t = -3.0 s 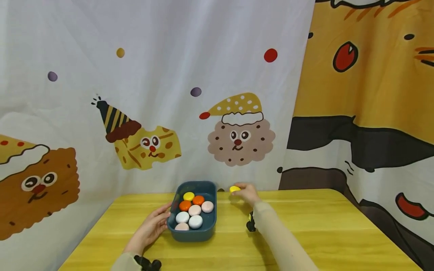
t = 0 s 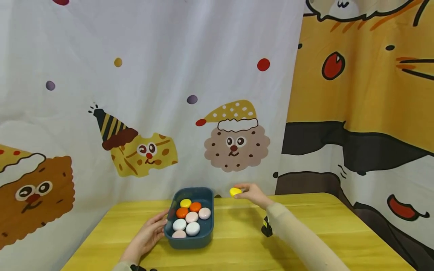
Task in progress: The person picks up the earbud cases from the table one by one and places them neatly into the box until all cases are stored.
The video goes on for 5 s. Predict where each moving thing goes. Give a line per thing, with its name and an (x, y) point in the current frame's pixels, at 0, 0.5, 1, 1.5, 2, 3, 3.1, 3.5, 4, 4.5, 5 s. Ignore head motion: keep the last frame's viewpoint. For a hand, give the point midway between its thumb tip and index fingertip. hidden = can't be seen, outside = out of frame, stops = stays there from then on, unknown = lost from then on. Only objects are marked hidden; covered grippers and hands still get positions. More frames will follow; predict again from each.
yellow earbud case: (235, 192) (232, 193) (229, 195) (228, 195) (227, 193) (218, 193) (217, 194) (214, 196) (210, 202) (206, 207) (207, 213)
right hand: (235, 192) (231, 194) (229, 196) (227, 196) (226, 195) (217, 194) (216, 195) (212, 198) (208, 203) (204, 210) (204, 216)

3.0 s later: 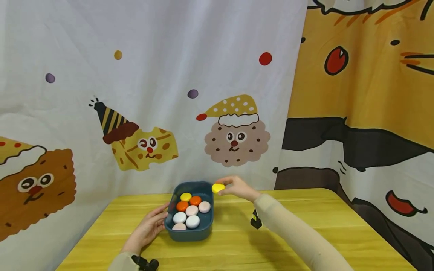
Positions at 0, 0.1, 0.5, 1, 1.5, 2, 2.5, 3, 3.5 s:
yellow earbud case: (218, 187) (217, 188) (214, 191) (210, 196) (206, 201) (207, 207) (204, 211) (204, 217) (204, 217)
right hand: (217, 189) (215, 190) (212, 193) (208, 198) (204, 204) (204, 210) (202, 214) (201, 213) (219, 194)

